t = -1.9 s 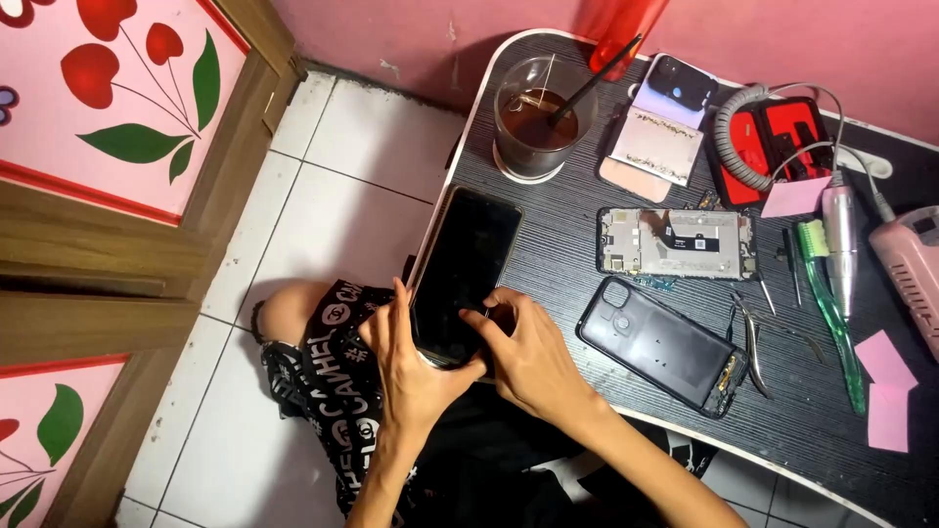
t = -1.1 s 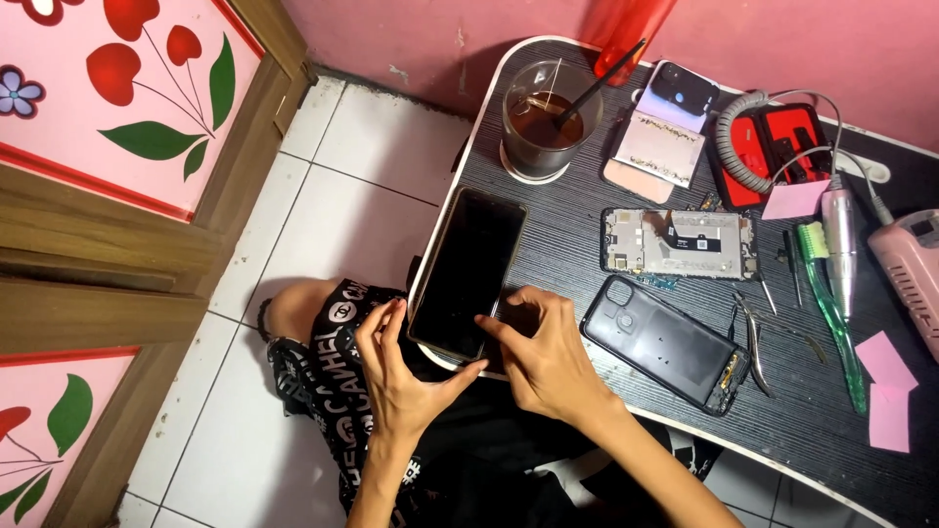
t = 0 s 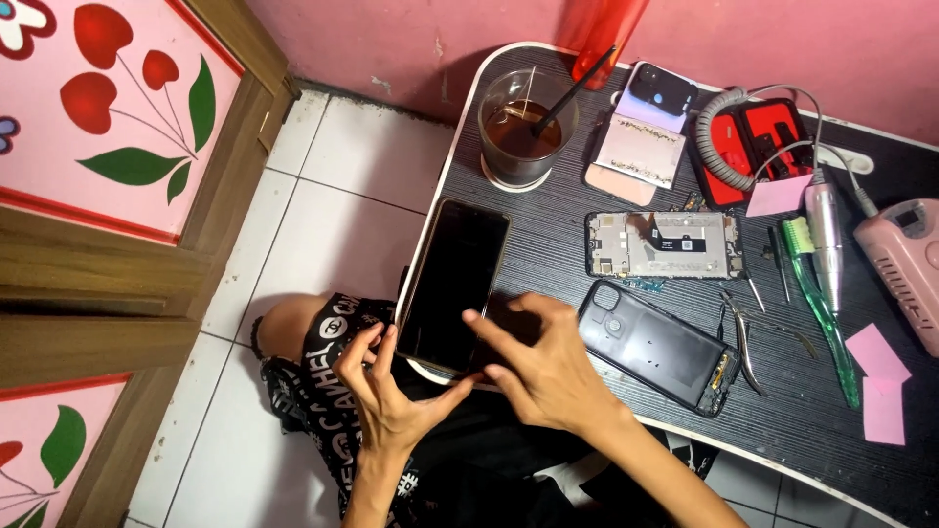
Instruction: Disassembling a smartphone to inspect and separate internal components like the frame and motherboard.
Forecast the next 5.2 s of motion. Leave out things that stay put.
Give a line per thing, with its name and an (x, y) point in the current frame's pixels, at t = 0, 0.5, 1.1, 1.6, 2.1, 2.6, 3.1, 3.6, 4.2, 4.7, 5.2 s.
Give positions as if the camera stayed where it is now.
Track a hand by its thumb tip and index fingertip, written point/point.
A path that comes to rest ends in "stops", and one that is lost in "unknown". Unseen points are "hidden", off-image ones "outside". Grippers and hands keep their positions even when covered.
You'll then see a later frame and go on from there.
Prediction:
silver phone frame with black flex cable: (665, 245) (665, 245) (647, 237) (672, 221) (689, 212) (682, 210) (684, 204) (677, 182) stops
small blue circuit board with antenna wire: (643, 285) (643, 285) (643, 285) (643, 285) (643, 285) (643, 285) (643, 285) (643, 285) (643, 285) (648, 281) (664, 289)
left hand: (473, 371)/(390, 330) (694, 254)/(663, 183) (674, 275)/(640, 160) (701, 218)/(624, 137) (677, 153)/(685, 131) (689, 195)/(680, 134) (695, 199)/(682, 129) (673, 177)/(650, 115) stops
right hand: (493, 370)/(473, 315) (705, 290)/(720, 204) (691, 290)/(717, 199) (719, 277)/(802, 182) (735, 264)/(846, 171) (757, 235)/(791, 183) (767, 224)/(790, 181) (702, 263)/(700, 248) (693, 270)/(687, 262) (663, 292)/(668, 287) (700, 289)/(706, 278)

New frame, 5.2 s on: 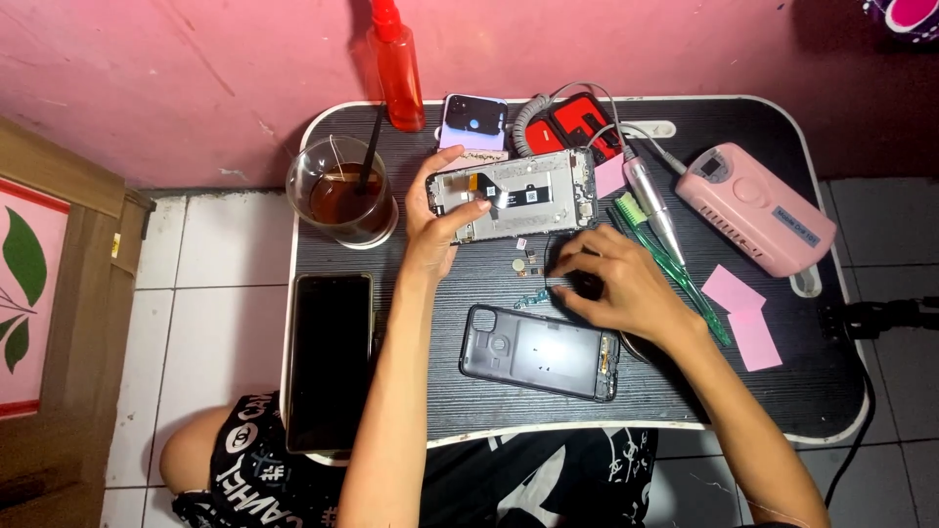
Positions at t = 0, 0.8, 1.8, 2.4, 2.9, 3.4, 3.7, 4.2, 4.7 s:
small blue circuit board with antenna wire: (533, 299) (528, 298) (551, 309) (553, 308) (553, 308) (551, 308) (550, 309) (549, 306) (589, 293)
right hand: (558, 292)/(560, 279) (538, 306)/(534, 291) (560, 323)/(563, 300) (570, 316)/(569, 290) (563, 315)/(560, 287) (556, 315)/(556, 289) (560, 316)/(563, 296) (556, 322)/(562, 303) (596, 303)/(597, 285)

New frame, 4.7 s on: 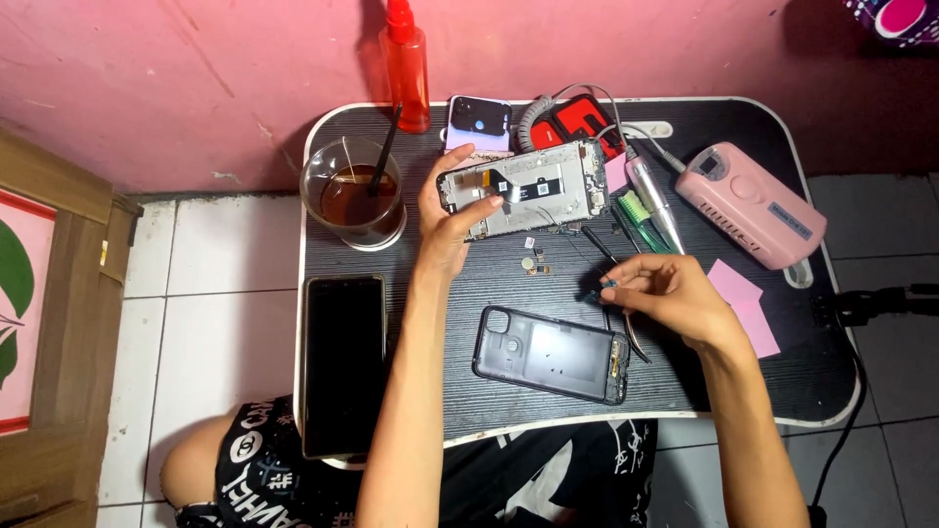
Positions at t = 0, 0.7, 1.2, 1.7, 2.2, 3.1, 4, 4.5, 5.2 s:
silver phone frame with black flex cable: (522, 191) (523, 190) (501, 156) (539, 212) (521, 183) (543, 195) (525, 193) stops
small blue circuit board with antenna wire: (597, 290) (603, 292) (595, 292) (635, 203) (594, 227) (572, 216) (561, 213) (552, 208) (553, 207)
green toothbrush: (654, 239) (654, 239) (654, 239) (654, 239) (654, 239) (654, 239) (654, 239) (697, 250) (693, 274)
left hand: (500, 200)/(467, 149) (497, 197)/(468, 150) (472, 181)/(455, 160) (495, 228)/(477, 180) (507, 206)/(500, 168) (552, 217)/(567, 211) (559, 227)/(551, 217) (553, 219)/(547, 208) (554, 220)/(549, 209)
right hand: (605, 300)/(605, 282) (609, 296)/(604, 278) (600, 296)/(595, 275) (643, 204)/(640, 181) (606, 221)/(603, 203) (574, 212)/(575, 194) (546, 213)/(556, 190) (651, 244)/(665, 216) (646, 280)/(638, 257)

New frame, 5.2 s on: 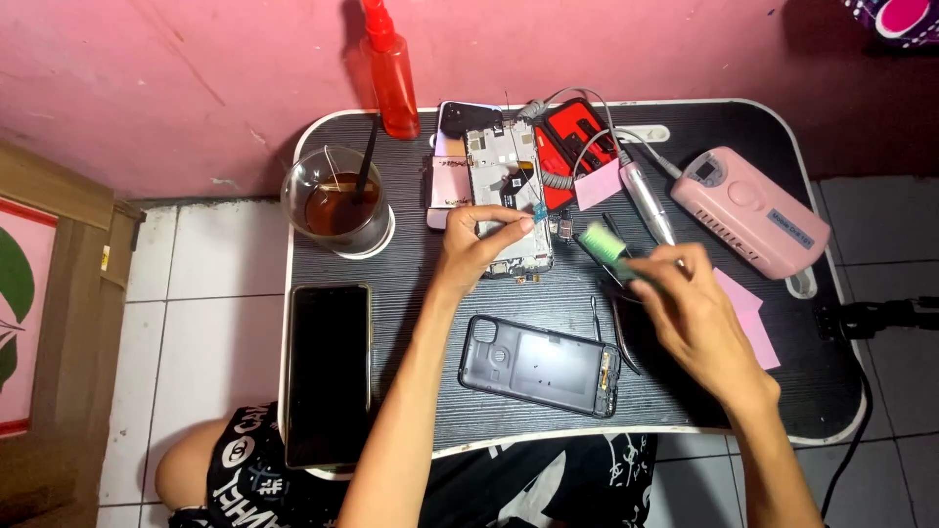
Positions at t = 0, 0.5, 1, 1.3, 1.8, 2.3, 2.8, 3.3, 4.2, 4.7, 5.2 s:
green toothbrush: (660, 290) (629, 267) (629, 264) (631, 264) (621, 267) (600, 266) (606, 262) (609, 266) (618, 266) (625, 270) (602, 273)
left hand: (539, 227)/(535, 216) (538, 222)/(536, 213) (538, 226)/(537, 217) (538, 223)/(537, 217) (536, 221)/(535, 214) (539, 220)/(538, 211) (537, 216)/(536, 210) (537, 218)/(538, 211) (536, 218)/(537, 210) (534, 217)/(535, 210) (530, 210)/(532, 203)
right hand: (633, 290)/(625, 265) (598, 277)/(587, 269) (598, 273)/(588, 269) (596, 271)/(586, 267) (582, 276)/(572, 268) (564, 276)/(554, 268) (566, 268)/(556, 259) (573, 275)/(563, 266) (582, 277)/(573, 270) (584, 279)/(577, 274) (562, 280)/(554, 274)

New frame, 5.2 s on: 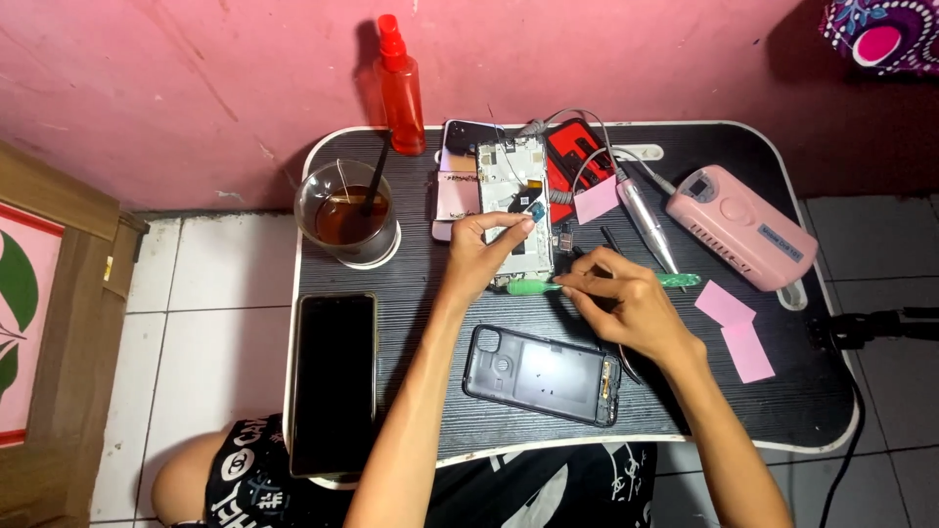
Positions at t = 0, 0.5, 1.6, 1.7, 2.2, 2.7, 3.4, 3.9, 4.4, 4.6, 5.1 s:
small blue circuit board with antenna wire: (536, 213) (538, 213) (534, 211) (533, 208) (533, 211) (528, 214) (532, 205) (526, 200) stops
green toothbrush: (603, 285) (597, 281) (638, 291) (629, 305) (592, 317) (580, 327) stops
pink wipe pad: (596, 199) (596, 199) (596, 199) (596, 199) (596, 199) (595, 202) (548, 293) (542, 290) (547, 290) stops
left hand: (533, 224)/(535, 218) (535, 224)/(536, 216) (533, 224)/(531, 216) (531, 218)/(529, 213) (534, 221)/(528, 213) (532, 219)/(527, 212) (531, 217)/(528, 209) (525, 212)/(521, 203) stops
right hand: (564, 291)/(556, 286) (558, 283)/(551, 281) (606, 289)/(596, 283) (593, 311)/(584, 306) (559, 321)/(550, 316) (598, 217)/(601, 187) (554, 303)/(548, 298) (548, 300)/(539, 290) (554, 296)/(541, 287) (558, 296)/(541, 286) (561, 291)/(543, 289)

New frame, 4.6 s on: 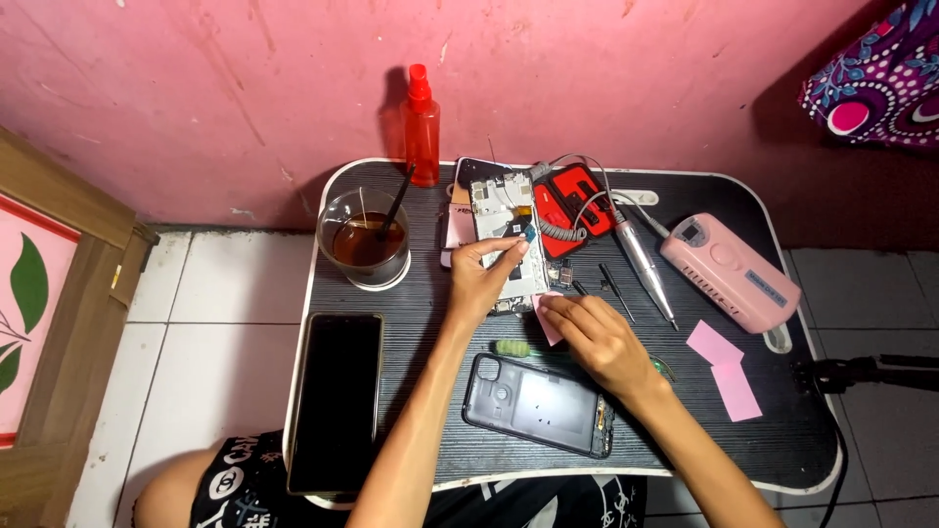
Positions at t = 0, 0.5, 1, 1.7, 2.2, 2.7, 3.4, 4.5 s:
pink wipe pad: (550, 320) (549, 318) (540, 320) (534, 321) (535, 320) (532, 319) (527, 319) (521, 325)
right hand: (558, 325)/(541, 315) (561, 321)/(543, 318) (551, 330)/(535, 323) (541, 328)/(526, 320) (540, 323)/(526, 317) (538, 329)/(528, 324) (531, 330)/(518, 322) (521, 335)/(516, 331)

